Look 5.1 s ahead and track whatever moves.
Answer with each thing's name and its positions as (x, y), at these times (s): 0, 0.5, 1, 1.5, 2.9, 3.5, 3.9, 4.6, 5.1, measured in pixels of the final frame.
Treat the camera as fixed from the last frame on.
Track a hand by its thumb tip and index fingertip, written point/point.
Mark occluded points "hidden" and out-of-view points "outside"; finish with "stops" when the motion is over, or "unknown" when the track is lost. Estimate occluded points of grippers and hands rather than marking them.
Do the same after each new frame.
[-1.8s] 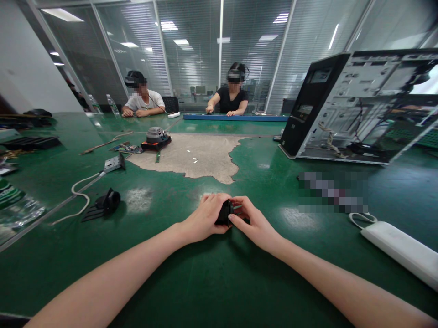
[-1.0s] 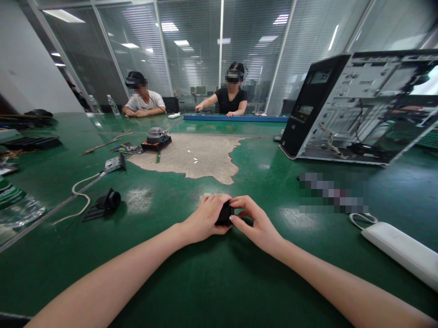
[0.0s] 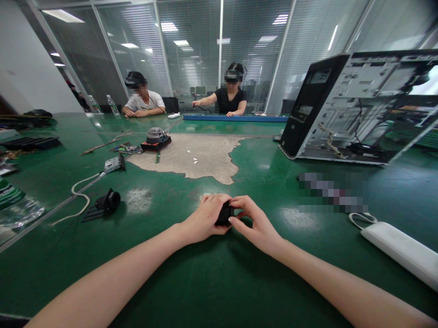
right hand: (232, 219)/(229, 210) (233, 220)/(229, 208) (231, 218)/(230, 208) (232, 218)/(229, 207) (232, 217)/(229, 204) (232, 217)/(229, 204) (233, 217)/(230, 208) (236, 212)/(236, 203) (228, 212)/(232, 207)

